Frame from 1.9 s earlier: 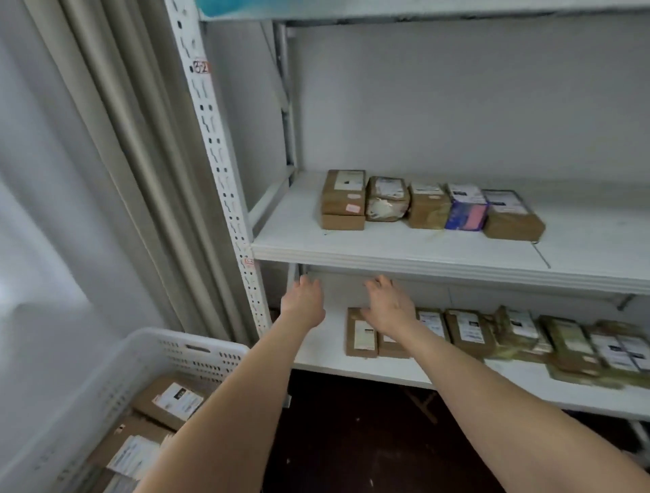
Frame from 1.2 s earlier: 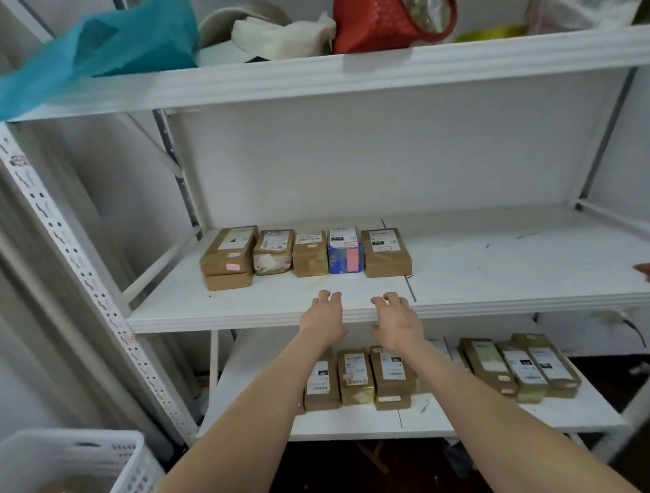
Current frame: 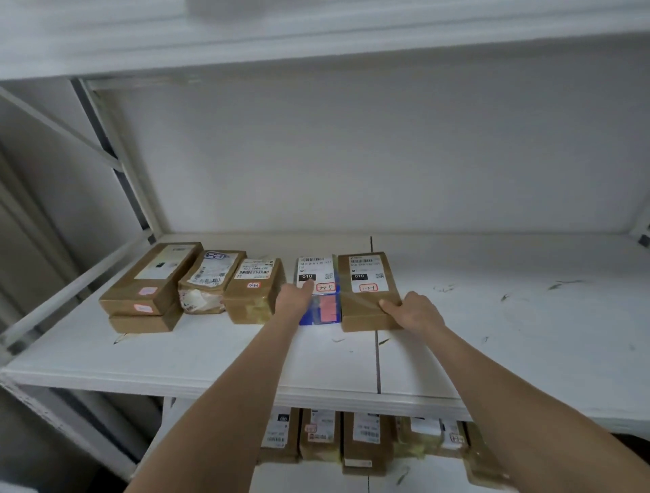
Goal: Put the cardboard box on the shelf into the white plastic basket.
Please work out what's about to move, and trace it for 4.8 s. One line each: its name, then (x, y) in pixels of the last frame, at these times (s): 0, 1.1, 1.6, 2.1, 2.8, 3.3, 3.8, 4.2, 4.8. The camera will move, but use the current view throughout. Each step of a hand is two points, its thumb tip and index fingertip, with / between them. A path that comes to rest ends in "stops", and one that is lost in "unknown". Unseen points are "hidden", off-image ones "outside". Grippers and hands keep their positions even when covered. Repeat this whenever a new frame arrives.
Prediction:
blue and pink box with white label: (318, 289) (253, 283) (73, 384) outside outside outside outside outside outside
brown cardboard box with 010 label: (368, 291) (319, 256) (162, 329) outside outside outside outside outside outside
left hand: (310, 282)/(301, 295) (244, 318)/(228, 302) (35, 459)/(31, 430) outside outside outside outside outside outside
right hand: (380, 300)/(400, 310) (356, 302)/(350, 287) (211, 367)/(213, 359) outside outside outside outside outside outside

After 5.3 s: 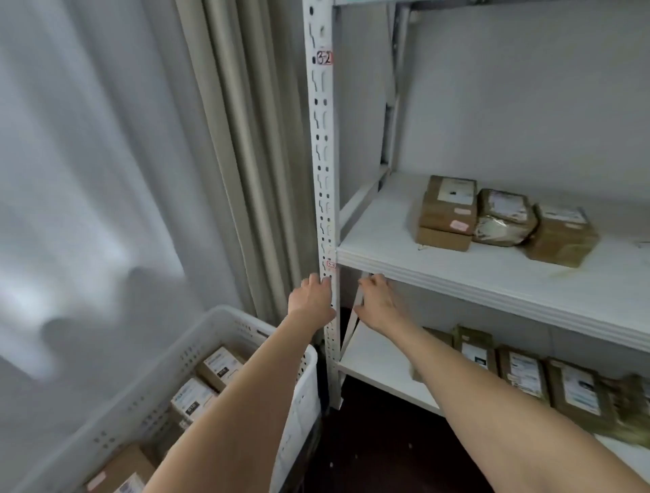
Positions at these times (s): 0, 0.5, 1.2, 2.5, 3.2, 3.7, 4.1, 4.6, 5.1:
worn cardboard box with blue-marked label: (504, 217) (504, 217) (504, 213) (514, 186) (382, 246) (238, 325) (133, 414) (111, 455) (126, 462)
small taped cardboard box: (561, 235) (561, 235) (560, 229) (593, 192) (446, 235) (300, 295) (210, 353) (158, 401) (172, 423)
left hand: (330, 308)/(325, 282) (493, 302)/(486, 266) (519, 213)/(510, 195) (535, 205)/(511, 196) (410, 278)/(372, 264) (247, 357)/(215, 355) (129, 440)/(106, 450) (103, 471)/(88, 485) (118, 471)/(94, 491)
right hand: (354, 305)/(360, 283) (525, 303)/(528, 273) (566, 241)/(572, 219) (616, 211)/(615, 211) (477, 259)/(467, 247) (322, 305)/(322, 297) (224, 358)/(230, 351) (170, 400)/(175, 398) (184, 425)/(190, 415)

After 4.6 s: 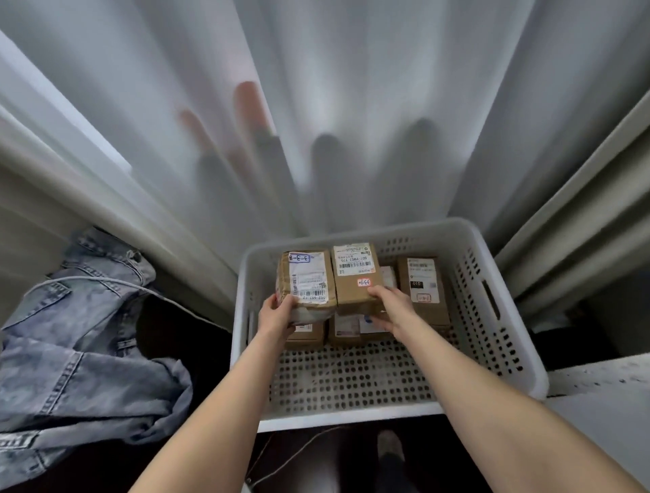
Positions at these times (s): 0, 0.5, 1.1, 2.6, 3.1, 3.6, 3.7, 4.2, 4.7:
worn cardboard box with blue-marked label: (307, 284) (311, 284) (304, 288) (332, 276) stops
small taped cardboard box: (357, 276) (349, 284) (339, 293) hidden hidden hidden hidden hidden hidden
left hand: (295, 300)/(284, 294) (305, 296)/(288, 290) (291, 297)/(277, 295) (434, 276)/(445, 248) outside unknown
right hand: (367, 291)/(371, 288) (361, 305)/(370, 299) (343, 309)/(354, 301) (472, 298)/(503, 276) outside unknown

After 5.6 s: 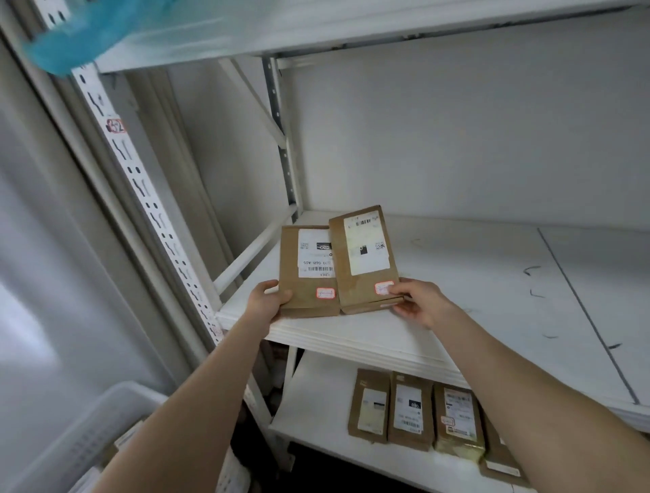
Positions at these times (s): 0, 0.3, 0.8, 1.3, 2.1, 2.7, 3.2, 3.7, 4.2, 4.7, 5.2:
flat cardboard box with yellowish label and two pink stickers: (364, 257) (323, 273) (208, 360) (70, 438) (98, 461) (99, 456) (94, 460) (94, 460) hidden hidden hidden
flat cardboard box with white label and one pink sticker: (308, 269) (259, 285) (134, 388) outside outside outside outside outside hidden hidden hidden
left hand: (290, 293)/(279, 284) (240, 331)/(229, 314) (102, 460)/(92, 440) outside outside outside (71, 446)/(75, 417) (251, 384)/(259, 358) (601, 484)/(604, 426) outside outside
right hand: (387, 294)/(389, 282) (351, 313)/(350, 297) (248, 398)/(245, 386) (104, 454)/(111, 441) (132, 449)/(132, 447) (115, 463)/(133, 446) (118, 426)/(129, 401) (290, 390)/(300, 361) outside outside outside

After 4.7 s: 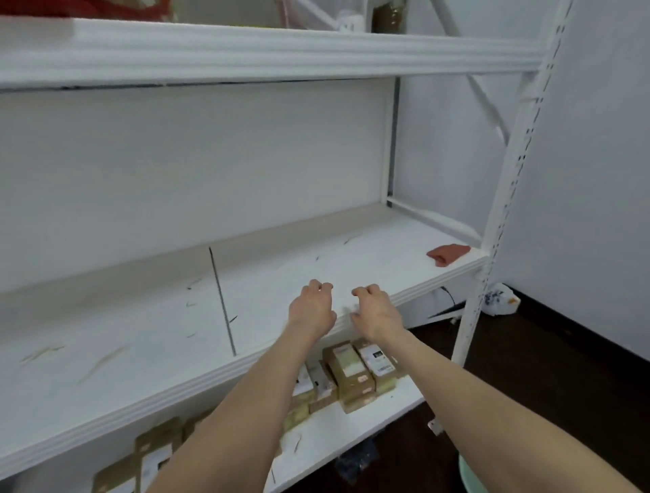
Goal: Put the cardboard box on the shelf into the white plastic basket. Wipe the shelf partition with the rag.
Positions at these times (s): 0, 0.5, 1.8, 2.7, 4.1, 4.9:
red rag: (448, 254) (448, 254) (394, 238) (393, 253) (390, 235) (363, 228)
left hand: (329, 309)/(327, 283) (384, 263)/(381, 248) (378, 222)/(385, 222) (337, 265)/(317, 260) (330, 251)/(316, 246) (326, 244)/(311, 239)
right hand: (354, 310)/(355, 288) (425, 258)/(426, 247) (399, 207)/(400, 209) (376, 252)/(374, 244) (377, 230)/(381, 226) (348, 224)/(354, 220)

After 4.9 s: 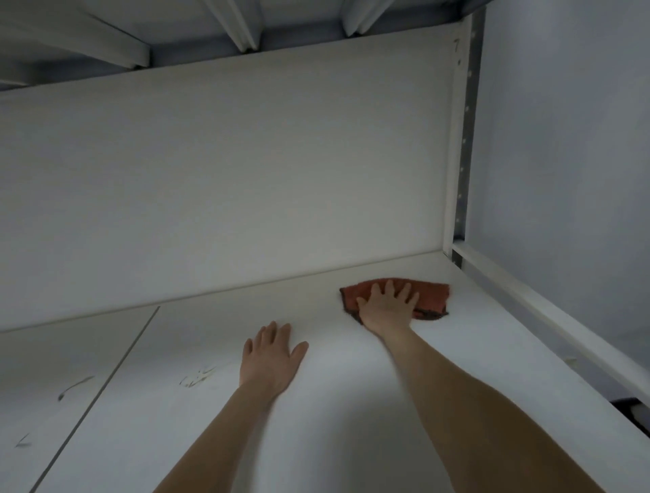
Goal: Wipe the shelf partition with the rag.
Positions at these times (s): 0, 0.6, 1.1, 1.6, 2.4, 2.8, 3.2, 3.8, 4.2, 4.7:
red rag: (396, 299) (406, 272) (407, 312) (306, 397) (390, 466) (259, 474) (217, 481) outside (180, 485) (126, 469)
left hand: (302, 340)/(286, 321) (302, 339)/(285, 320) (291, 354)/(275, 335) (244, 423)/(234, 395) outside outside outside outside outside outside
right hand: (362, 296)/(379, 285) (373, 270)/(389, 261) (380, 311)/(390, 296) (262, 417)/(279, 377) (324, 479)/(347, 422) outside/(233, 440) outside/(185, 445) outside/(179, 470) outside/(165, 443) outside/(103, 442)

